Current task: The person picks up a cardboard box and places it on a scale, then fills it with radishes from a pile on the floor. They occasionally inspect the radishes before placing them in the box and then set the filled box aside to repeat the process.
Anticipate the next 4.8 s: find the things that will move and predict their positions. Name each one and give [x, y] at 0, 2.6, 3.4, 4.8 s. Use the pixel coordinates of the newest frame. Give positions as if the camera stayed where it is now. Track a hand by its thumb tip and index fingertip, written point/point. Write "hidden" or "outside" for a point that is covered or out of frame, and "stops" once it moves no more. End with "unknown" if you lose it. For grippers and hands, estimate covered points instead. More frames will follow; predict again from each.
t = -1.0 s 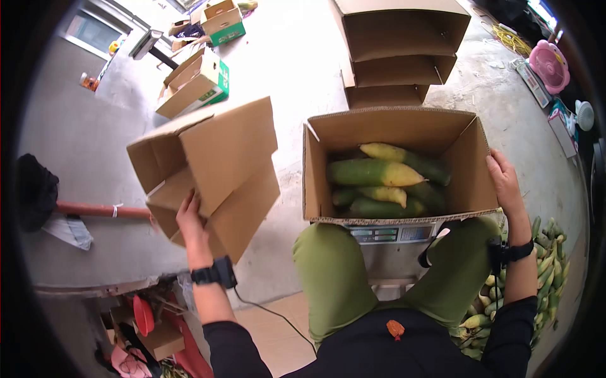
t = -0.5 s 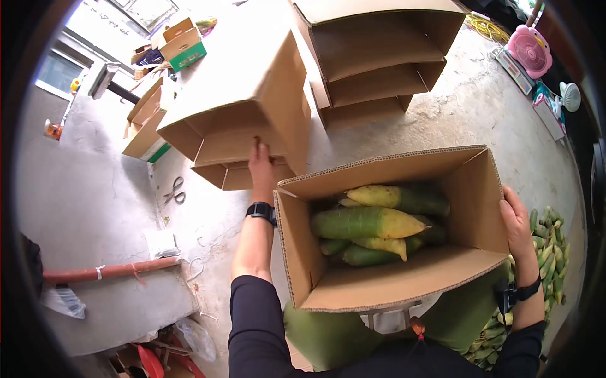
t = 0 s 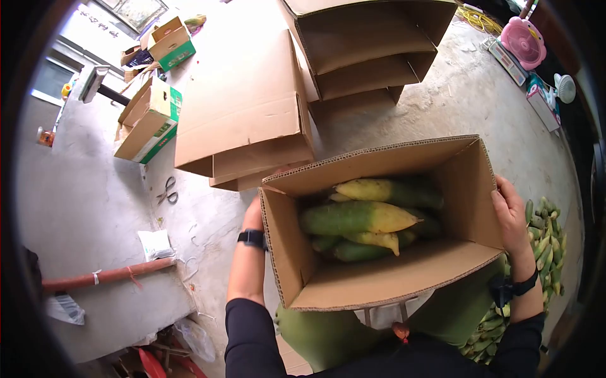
cardboard box of radishes: [381, 225] outside stops
open brown cardboard box: [251, 174] [251, 174] [251, 174] [299, 151]
stack of empty cardboard boxes: [365, 52] [365, 52] [355, 46] [408, 55]

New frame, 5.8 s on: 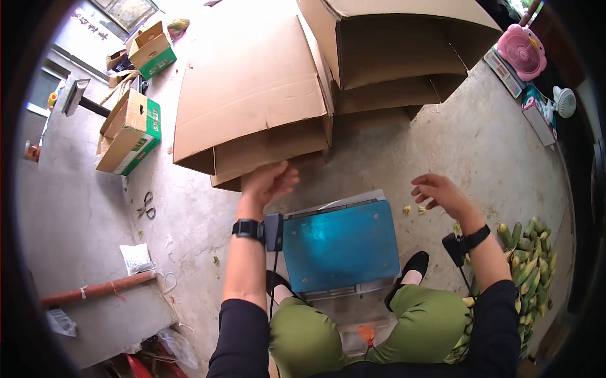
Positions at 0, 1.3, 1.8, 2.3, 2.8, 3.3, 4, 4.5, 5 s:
open brown cardboard box: [251, 94] [227, 252] [334, 259] stops
curved green radish: hidden hidden hidden [490, 334] [492, 333] [500, 324] [442, 339] [353, 297] [327, 280]
left hand: [281, 161]/[287, 163] outside [354, 362]/[363, 353] [362, 366]/[383, 347] [337, 356]/[336, 336] [348, 354]/[348, 340] [362, 375]/outside [262, 349]/[233, 327] [257, 343]/[227, 321]
right hand: [421, 187]/[414, 184] [486, 258]/[478, 250] [471, 288]/[469, 282] [450, 339]/[450, 337] [488, 325]/[477, 329] [497, 326]/[490, 326] [489, 374]/[487, 347] [386, 342]/[394, 318] [364, 302]/[372, 287]

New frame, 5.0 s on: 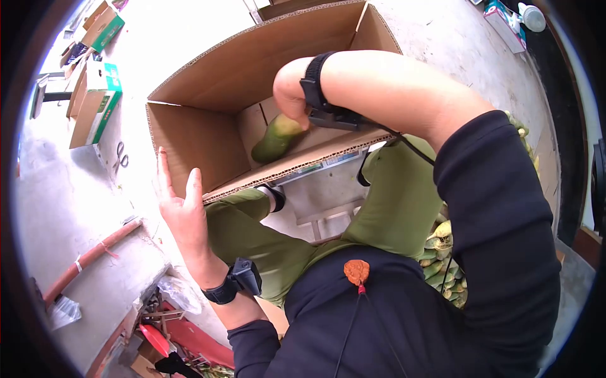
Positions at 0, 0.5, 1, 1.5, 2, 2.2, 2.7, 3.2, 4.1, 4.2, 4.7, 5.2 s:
curved green radish: [279, 137] [311, 132] stops
large green and yellow radish: [455, 227] [455, 227] [455, 227] [459, 224] [467, 227] [474, 228] [514, 109] [378, 116] [236, 111] [267, 99] [296, 102] [287, 119]
left hand: [192, 171]/[163, 150] [196, 170]/[166, 150] [197, 168]/[169, 149] [192, 168]/[167, 149] [199, 170]/[169, 148] [201, 171]/[166, 147] [353, 143]/outside [248, 169]/[287, 80] [179, 157]/[194, 104] [211, 137]/[220, 92] [260, 118]/[270, 90] [272, 86]/[276, 65]
right hand: [307, 127]/[314, 113] [458, 32]/[433, 11] [448, 227]/[446, 229] [432, 226]/[436, 231] [463, 228]/[456, 237] [473, 239]/[463, 246] [533, 173]/[518, 143] [441, 128]/[417, 75] [460, 167]/[458, 162] [452, 173]/[450, 168] [439, 212]/[438, 210] [420, 233]/[423, 225]

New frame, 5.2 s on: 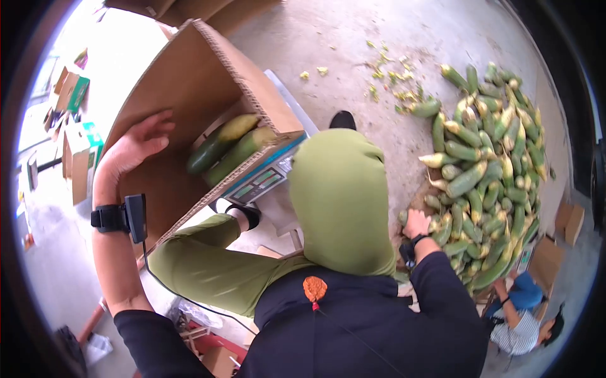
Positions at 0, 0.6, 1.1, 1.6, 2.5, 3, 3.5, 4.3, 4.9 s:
stubby green radish with root hairs: [409, 218] [433, 178] [352, 7] [146, 132] [242, 116] stops
long slender green radish: hidden [416, 249] [416, 249] [416, 249] [410, 248] [407, 247] [406, 251] [496, 112] [169, 97]
left hand: [165, 143]/[171, 115] [150, 144]/[154, 115] [129, 202]/[118, 99] [134, 199]/[127, 121] [203, 124]/[213, 89] [158, 187]/[156, 147] [164, 195]/[158, 165] [143, 201]/[126, 150] [134, 196]/[117, 148]
right hand: [409, 224]/[411, 215] [437, 179]/[444, 165] [494, 23]/outside [153, 68]/[162, 39] [416, 246]/[422, 229] [416, 259]/[415, 240] [403, 248]/[401, 246] [541, 159]/[549, 135] outside

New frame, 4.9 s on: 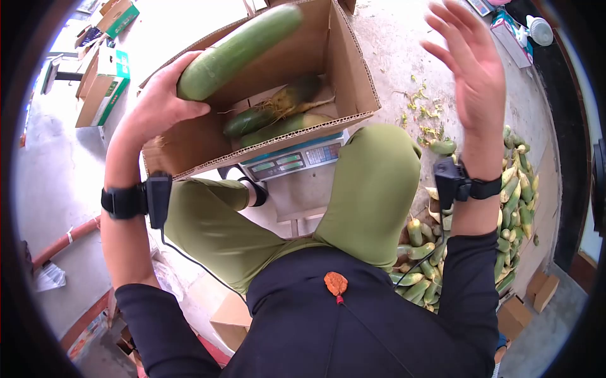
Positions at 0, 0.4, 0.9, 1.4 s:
long slender green radish: [241, 50] [254, 96] stops
left hand: [206, 105]/[213, 54] [216, 96]/[232, 65] [235, 105]/[242, 72] [218, 108]/[229, 76]
right hand: [453, 32]/[447, 10] [418, 213]/[422, 207] [405, 261]/[404, 259] [417, 249]/[428, 248]

